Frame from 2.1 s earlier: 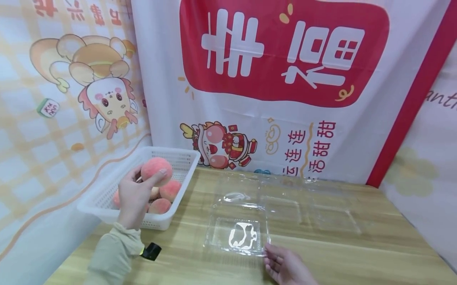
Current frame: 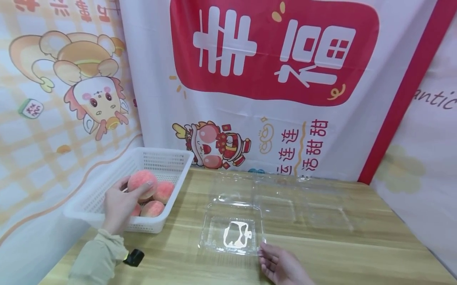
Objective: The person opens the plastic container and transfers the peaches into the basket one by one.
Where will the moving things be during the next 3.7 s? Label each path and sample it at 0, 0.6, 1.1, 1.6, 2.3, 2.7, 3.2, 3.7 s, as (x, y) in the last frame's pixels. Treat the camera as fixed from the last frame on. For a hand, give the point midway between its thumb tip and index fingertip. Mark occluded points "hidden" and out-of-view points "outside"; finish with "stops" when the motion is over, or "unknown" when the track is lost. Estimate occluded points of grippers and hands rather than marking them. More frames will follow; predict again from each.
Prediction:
left hand: (140, 177) (142, 180) (142, 183) (141, 183) (138, 180) (147, 177) (177, 192) (201, 201)
right hand: (256, 244) (256, 245) (256, 245) (256, 245) (256, 245) (254, 244) (256, 241) (270, 234)

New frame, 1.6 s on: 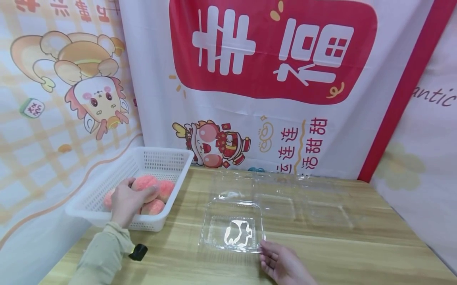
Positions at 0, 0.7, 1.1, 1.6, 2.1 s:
left hand: (141, 181) (138, 179) (148, 176) (177, 190) (201, 199)
right hand: (256, 242) (255, 242) (254, 242) (255, 239) (270, 232)

